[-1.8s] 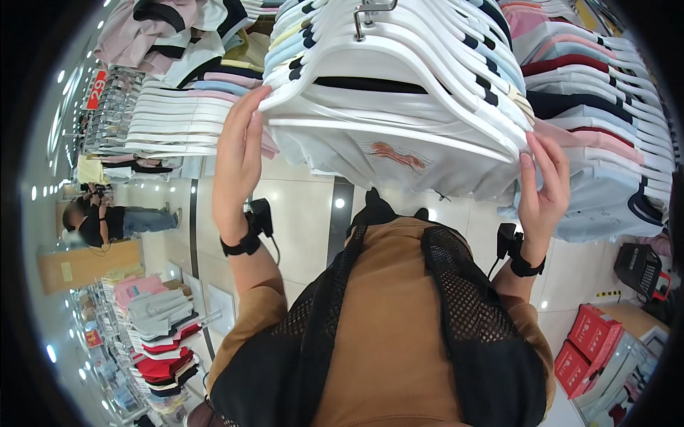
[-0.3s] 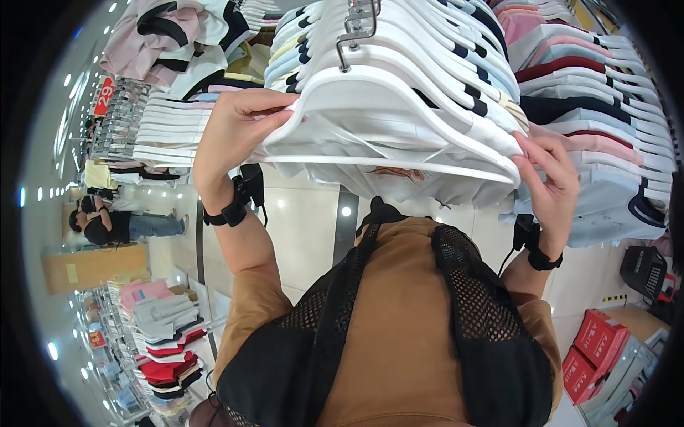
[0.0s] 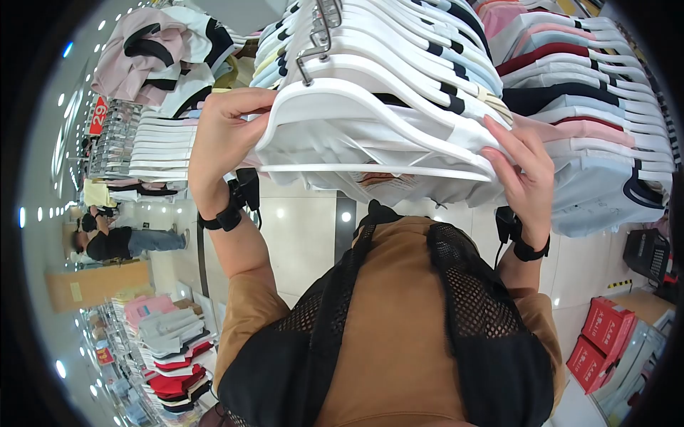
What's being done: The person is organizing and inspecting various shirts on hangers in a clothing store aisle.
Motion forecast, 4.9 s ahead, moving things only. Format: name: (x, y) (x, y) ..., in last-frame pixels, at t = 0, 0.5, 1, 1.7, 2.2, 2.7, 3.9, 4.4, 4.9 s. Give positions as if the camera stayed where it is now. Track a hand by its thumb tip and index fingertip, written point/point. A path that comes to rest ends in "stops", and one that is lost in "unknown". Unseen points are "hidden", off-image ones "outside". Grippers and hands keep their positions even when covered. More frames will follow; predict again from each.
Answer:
white T-shirt with orange print: (376, 176) (378, 177) (386, 181) (364, 183) (339, 192) (389, 211) (498, 244) (355, 179) (317, 254)
left hand: (283, 114)/(287, 98) (280, 110)/(286, 92) (277, 108)/(282, 95) (273, 124)/(277, 118) (259, 164)/(257, 162) (370, 198)/(371, 193) (403, 256)/(412, 236) (390, 267)/(412, 271) (78, 223)/(92, 250)
right hand: (488, 153)/(490, 120) (490, 140)/(488, 121) (521, 163)/(511, 155) (452, 175)/(449, 178) (396, 174)/(393, 170) (377, 201)/(369, 191) (654, 252)/(641, 237) (428, 271)/(421, 227) (518, 302)/(487, 251)

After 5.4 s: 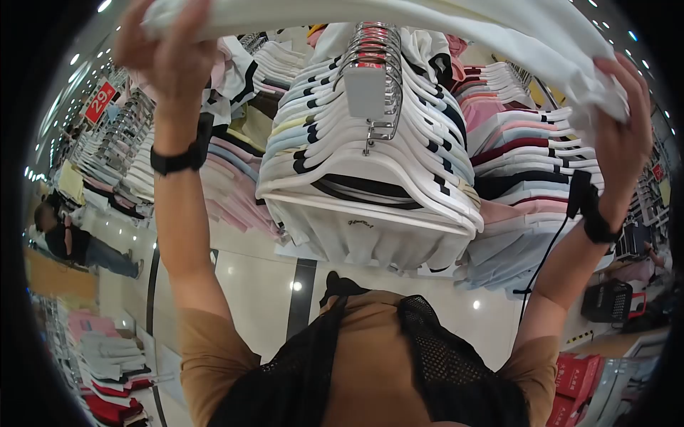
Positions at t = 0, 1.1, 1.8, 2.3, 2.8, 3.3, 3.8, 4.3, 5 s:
white T-shirt with orange print: (406, 13) (406, 27) hidden hidden hidden hidden hidden hidden hidden
light grey T-shirt with black collar: (363, 235) (363, 235) (363, 235) (363, 235) (363, 240) (350, 240) (369, 238) (368, 240) (356, 241)
left hand: (218, 2)/outside (326, 42)/(338, 18) (281, 127)/(295, 86) (262, 187)/(269, 170) (269, 179)/(274, 168) (286, 177)/(292, 164) (295, 171)/(307, 149) (292, 170)/(303, 150) (298, 175)/(304, 164)
right hand: (602, 105)/(604, 69) (427, 50)/(425, 25) (498, 199)/(499, 170) (482, 243)/(483, 219) (480, 220)/(480, 206) (476, 215)/(480, 198) (476, 212)/(478, 200) (468, 211)/(467, 194) (490, 210)/(487, 207)

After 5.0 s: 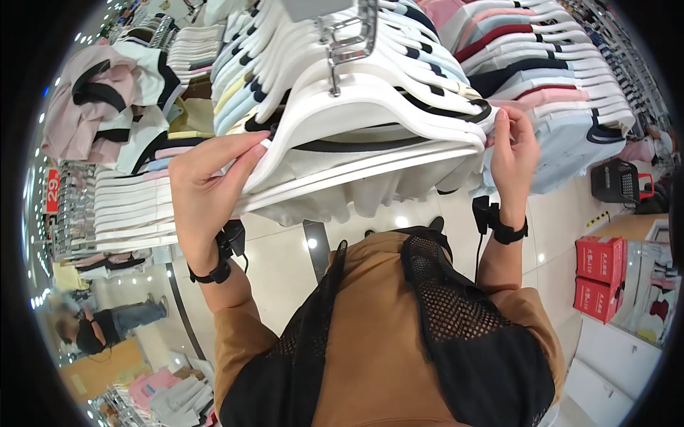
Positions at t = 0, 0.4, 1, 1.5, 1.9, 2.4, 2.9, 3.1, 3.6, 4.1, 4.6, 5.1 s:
light grey T-shirt with black collar: (358, 192) (365, 189) (330, 209) (337, 226) (371, 228) (375, 218) (393, 208) (415, 242) (458, 260) (459, 242) (354, 249) hidden
left hand: (258, 147)/(260, 130) (257, 146)/(260, 133) (223, 189)/(229, 184) (263, 205)/(263, 205) (287, 246)/(286, 231) (229, 206)/(259, 174) (417, 328)/(416, 206) (392, 320)/(413, 242) (405, 264)/(423, 216) (321, 284)/(331, 221) (156, 277)/(135, 276) unknown
right hand: (499, 111)/(493, 109) (457, 139)/(453, 139) (396, 169)/(388, 167) (404, 230)/(394, 203) (460, 202)/(436, 193) (515, 204)/(477, 158) (389, 269)/(404, 162) (379, 260)/(402, 182) (532, 309)/(569, 247) (595, 214)/(605, 194) (636, 235)/(644, 220) unknown

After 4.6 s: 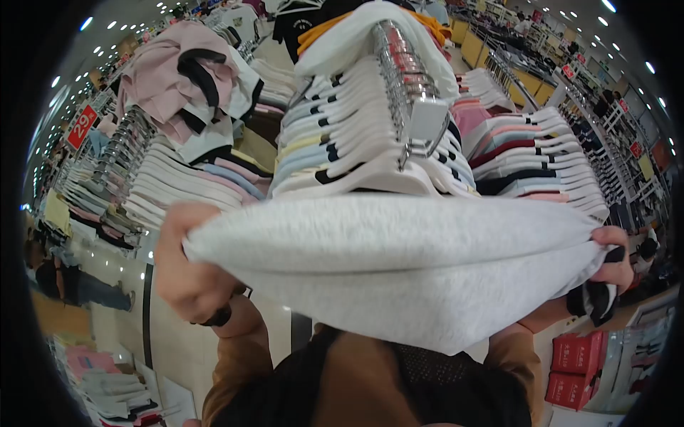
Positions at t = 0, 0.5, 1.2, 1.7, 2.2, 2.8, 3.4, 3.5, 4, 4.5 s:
light grey T-shirt with black collar: (401, 262) (473, 28) (379, 31) (349, 62) hidden hidden hidden hidden (349, 67) (349, 67)
white T-shirt with black collar and logo: (375, 239) (375, 239) (375, 239) (375, 239) (375, 239) (375, 239) (375, 239) (375, 239) (385, 241) (390, 244)
left hand: (244, 242)/(228, 232) (254, 22)/outside (307, 44)/(318, 29) (328, 58)/(341, 39) (305, 117)/(317, 84) (260, 215)/(243, 185) (271, 204)/(284, 190) (273, 201)/(284, 196) (297, 195)/(299, 183) (319, 190)/(324, 177)
right hand: (584, 282)/(591, 271) (573, 62)/(583, 35) (474, 50)/(457, 23) (448, 80)/(440, 45) (482, 161)/(480, 127) (484, 243)/(498, 218) (495, 232)/(489, 215) (497, 232)/(487, 218) (488, 217)/(486, 201) (486, 218)/(486, 199)

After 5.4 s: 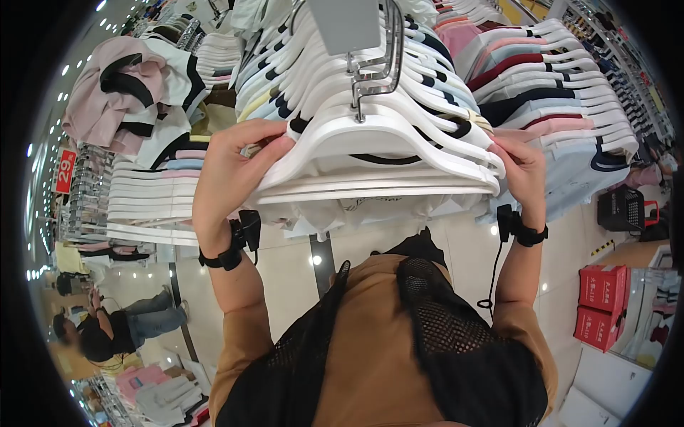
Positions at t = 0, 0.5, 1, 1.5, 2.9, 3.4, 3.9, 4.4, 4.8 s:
white T-shirt with black collar and logo: (369, 209) (383, 199) (358, 204) (332, 217) (402, 229) (407, 239) (488, 253) (406, 249) (365, 249)
left hand: (284, 140)/(284, 129) (291, 142)/(292, 131) (273, 151)/(274, 145) (260, 193)/(263, 183) (372, 226)/(378, 231) (393, 276)/(382, 210) (397, 287)/(416, 260) (300, 292)/(313, 251) (223, 313)/(202, 330)
right hand: (493, 145)/(486, 135) (500, 157)/(494, 151) (432, 185)/(430, 186) (402, 203)/(396, 195) (448, 214)/(425, 201) (414, 245)/(399, 221) (576, 252)/(552, 251) (511, 246)/(495, 200) (625, 173)/(663, 166)

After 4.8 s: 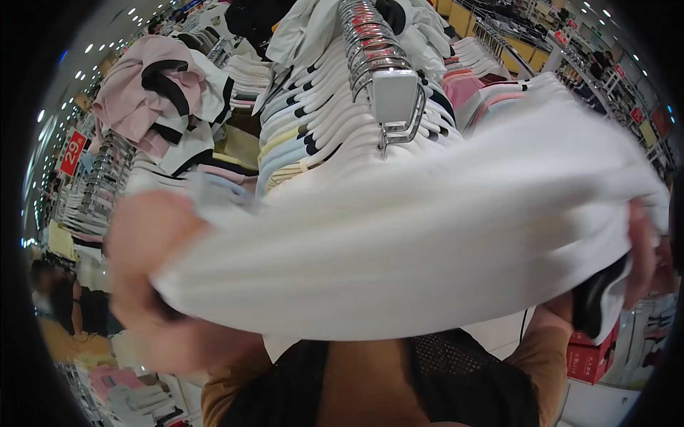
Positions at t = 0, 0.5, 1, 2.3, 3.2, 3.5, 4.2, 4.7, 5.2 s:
white T-shirt with black collar and logo: (406, 246) outside (377, 3) (304, 61) (304, 61) (304, 61) (304, 61) hidden hidden
beige ribbed top: (378, 228) (378, 228) (378, 228) (378, 228) (380, 234) (386, 238) (387, 232) (349, 237) (341, 260)
left hand: (265, 306)/(260, 311) outside (303, 24)/outside (281, 189)/(286, 170) (280, 180)/(283, 171) (293, 175)/(296, 163) (322, 154)/(329, 141) (258, 176)/(257, 173) (274, 235)/(276, 235)
right hand: (587, 207)/(618, 196) outside (429, 36)/outside (495, 191)/(487, 174) (483, 179)/(478, 167) (483, 181)/(481, 170) (488, 196)/(482, 190) (410, 225)/(404, 219) (404, 219)/(394, 218)

